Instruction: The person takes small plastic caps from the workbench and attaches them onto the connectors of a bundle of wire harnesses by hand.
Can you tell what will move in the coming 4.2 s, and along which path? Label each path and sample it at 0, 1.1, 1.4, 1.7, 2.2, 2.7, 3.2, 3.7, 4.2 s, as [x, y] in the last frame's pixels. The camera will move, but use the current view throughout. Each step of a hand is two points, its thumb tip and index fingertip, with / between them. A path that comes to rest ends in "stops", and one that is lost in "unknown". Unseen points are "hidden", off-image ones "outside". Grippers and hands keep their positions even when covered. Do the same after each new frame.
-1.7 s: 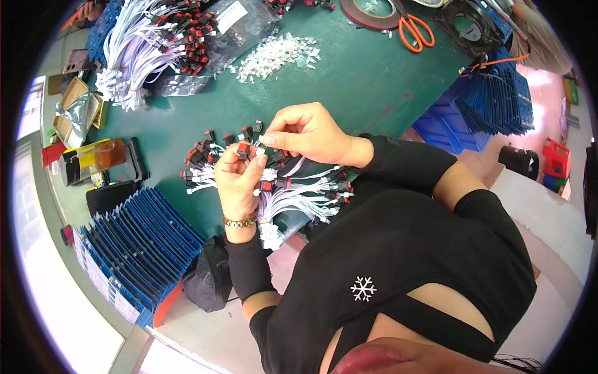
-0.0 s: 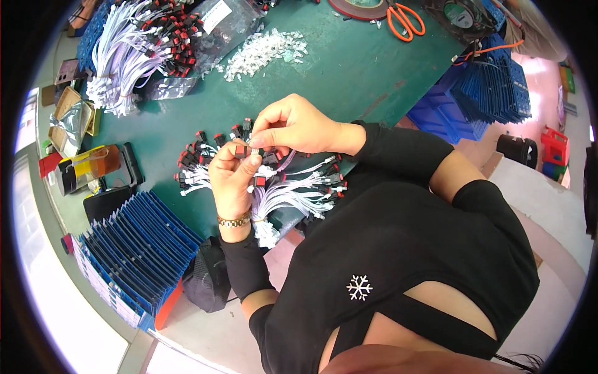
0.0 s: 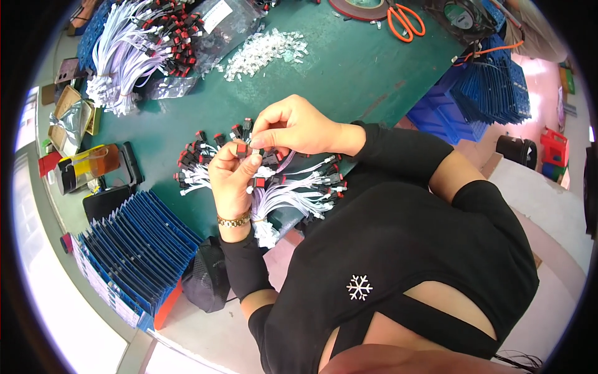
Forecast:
small clear plastic cap: hidden hidden hidden hidden hidden hidden hidden [262, 74] [248, 101]
left hand: [258, 155]/[250, 152] [263, 151]/[265, 147] [269, 151]/[270, 143] [265, 151]/[264, 143] [264, 170]/[270, 156] [259, 156]/[243, 158] [258, 138]/[256, 135] [246, 140]/[250, 135] [243, 139]/[255, 130]
right hand: [256, 145]/[257, 145] [267, 139]/[260, 137] [269, 145]/[266, 144] [264, 144]/[260, 145] [277, 181]/[239, 157] [319, 178]/[288, 164] [324, 185]/[296, 170] [265, 67]/[261, 63] [250, 96]/[246, 95]

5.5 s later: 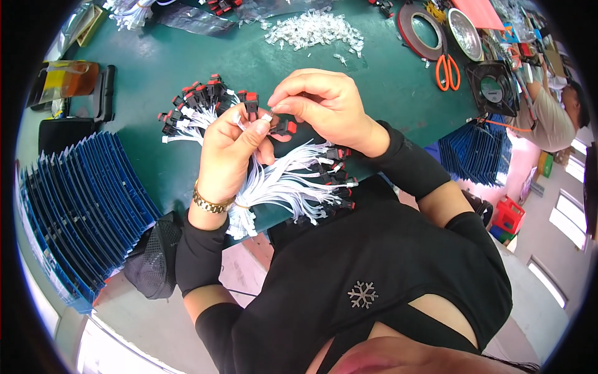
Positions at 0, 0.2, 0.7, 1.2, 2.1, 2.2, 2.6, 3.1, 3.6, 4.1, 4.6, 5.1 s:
bundle of white wire harnesses with red-black switches: [259, 172] [259, 172] [258, 174] [259, 175] [262, 174] [262, 175] [262, 173] [269, 176] [269, 179] [271, 177] [269, 176] [265, 181]
small clear plastic cap: [270, 111] [271, 114] [276, 117] [272, 119] [274, 131] [275, 134] [278, 127] hidden hidden hidden hidden hidden
small clear plastic cap: hidden hidden hidden hidden hidden hidden hidden [289, 42] [276, 95] [269, 118] [268, 122] [270, 134]
left hand: [265, 118]/[269, 119] [266, 121]/[268, 126] [269, 123]/[267, 132] [269, 123]/[266, 134] [272, 129]/[266, 139] [273, 130]/[265, 142] [277, 125]/[275, 132] [272, 123]/[280, 124] [270, 118]/[278, 131] [269, 124]/[281, 134] [265, 123]/[277, 137] [270, 133]/[277, 149]
right hand: [279, 106]/[275, 102] [280, 107]/[277, 104] [281, 112]/[281, 108] [282, 114]/[280, 108] [281, 128]/[278, 122] [281, 129]/[275, 123] [285, 130]/[281, 124] [305, 49]/[295, 46] [286, 91]/[279, 86] [275, 111]/[270, 107] [275, 116]/[272, 112] [275, 131]/[271, 130]

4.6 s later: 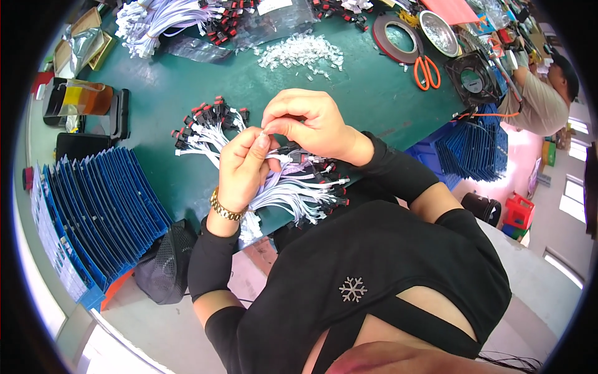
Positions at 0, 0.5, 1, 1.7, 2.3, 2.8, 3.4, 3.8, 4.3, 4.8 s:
bundle of white wire harnesses with red-black switches: [268, 180] [265, 184] [265, 180] [255, 186] [281, 177] [276, 165] [276, 164] [275, 161] [278, 162] [281, 160]
small clear plastic cap: hidden hidden hidden hidden hidden [311, 68] [294, 107] [298, 106] [299, 112] [298, 115]
left hand: [262, 134]/[274, 146] [267, 142]/[274, 156] [283, 161]/[280, 148] [238, 146]/[233, 145] [289, 125]/[285, 118] [289, 111]/[285, 105] [297, 121]/[288, 125] [293, 115]/[286, 123] [294, 121]/[287, 125] [294, 126]/[294, 119]
right hand: [269, 125]/[266, 123] [270, 139]/[267, 138] [292, 139]/[298, 137] [294, 186]/[284, 168] [324, 156]/[318, 140] [323, 73]/[315, 67] [303, 104]/[296, 102] [307, 103]/[302, 98] [304, 109]/[299, 107] [304, 113]/[301, 108]

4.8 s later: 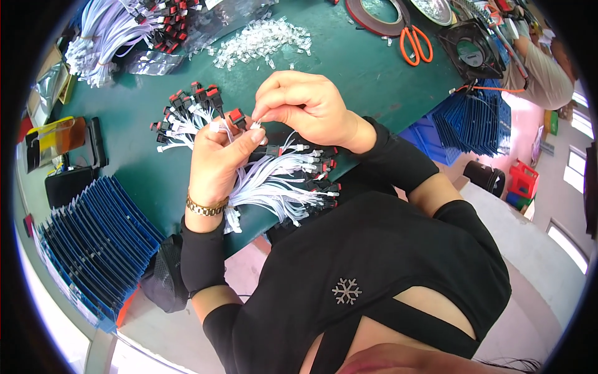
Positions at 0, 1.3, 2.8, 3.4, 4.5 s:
small clear plastic cap: [258, 122] [252, 130] [255, 122] [255, 136] [249, 123]
left hand: [258, 131]/[259, 122] [254, 139]/[257, 132] [256, 130]/[257, 128] [255, 142]/[256, 139] [251, 130]/[247, 134]
right hand: [265, 117]/[259, 114] [257, 126]/[253, 125] [261, 115]/[257, 114] [260, 129]/[255, 129] [258, 119]/[249, 117]

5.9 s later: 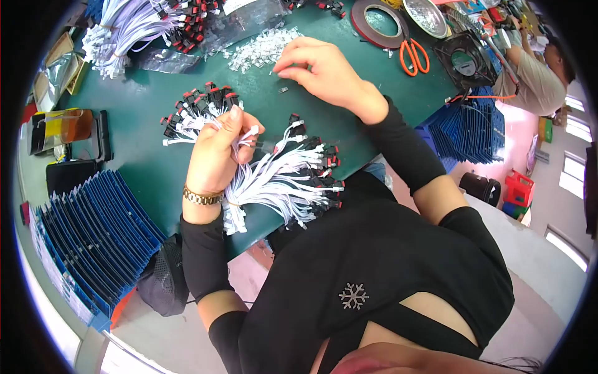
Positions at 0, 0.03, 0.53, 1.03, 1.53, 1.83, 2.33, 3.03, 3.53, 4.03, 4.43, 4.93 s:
bundle of white wire harnesses with red-black switches: [250, 170] [251, 171] [249, 176] [245, 173] [247, 174] [248, 173] [248, 176] [246, 175] [244, 176] [241, 177] [240, 178] [248, 177]
small clear plastic cap: [273, 73] [273, 76] [267, 96] [251, 120] [246, 126] [245, 131] [246, 136] hidden hidden hidden hidden hidden
small clear plastic cap: hidden hidden hidden hidden hidden hidden hidden [278, 73] [252, 86] [240, 96] [248, 86] [239, 115]
left hand: [237, 109]/[258, 127] [235, 109]/[258, 126] [246, 132]/[248, 130] [249, 135]/[247, 131] [248, 138]/[244, 134] [249, 138]/[245, 133] [253, 141]/[249, 139] [219, 116]/[226, 106] [225, 114]/[221, 97] [216, 111]/[216, 109] [211, 112]/[214, 109] [238, 123]/[233, 120]
right hand: [284, 74]/[279, 66] [283, 74]/[278, 66] [275, 96]/[271, 92] [257, 116]/[252, 115] [252, 121]/[250, 121] [253, 125]/[252, 123] [250, 134]/[254, 133] [285, 75]/[283, 67] [260, 83]/[255, 77] [246, 93]/[242, 91] [254, 82]/[250, 81] [246, 108]/[244, 106]

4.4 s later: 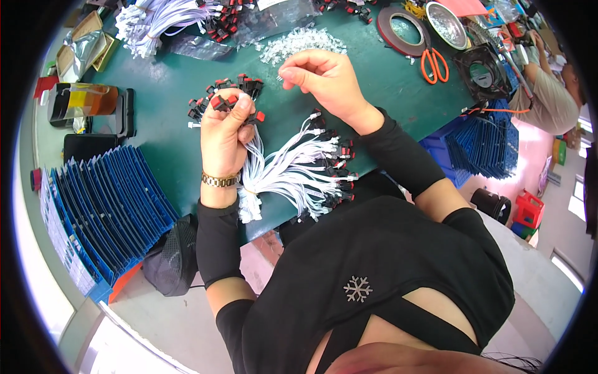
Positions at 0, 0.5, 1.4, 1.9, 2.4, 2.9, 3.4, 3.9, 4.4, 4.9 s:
bundle of white wire harnesses with red-black switches: [263, 164] [272, 163] [271, 159] [270, 161] [270, 162] [268, 163] [266, 162] [273, 168] [284, 175] [285, 172]
small clear plastic cap: [279, 78] [270, 102] [267, 109] [272, 113] [273, 116] [272, 110] hidden hidden hidden hidden
left hand: [242, 98]/[244, 96] [267, 110]/[262, 108] [274, 117]/[270, 116] [280, 120]/[275, 118] [282, 120]/[277, 118] [277, 115]/[272, 114] [301, 163]/[307, 149] [262, 112]/[251, 109] [305, 132]/[318, 119] [303, 131]/[300, 119]
right hand: [285, 74]/[281, 73] [277, 97]/[274, 95] [274, 105]/[276, 102] [276, 105]/[281, 107] [276, 112]/[289, 113] [276, 99]/[280, 109] [296, 156]/[283, 137] [323, 181]/[312, 160] [306, 190]/[296, 172] [326, 77]/[323, 68]

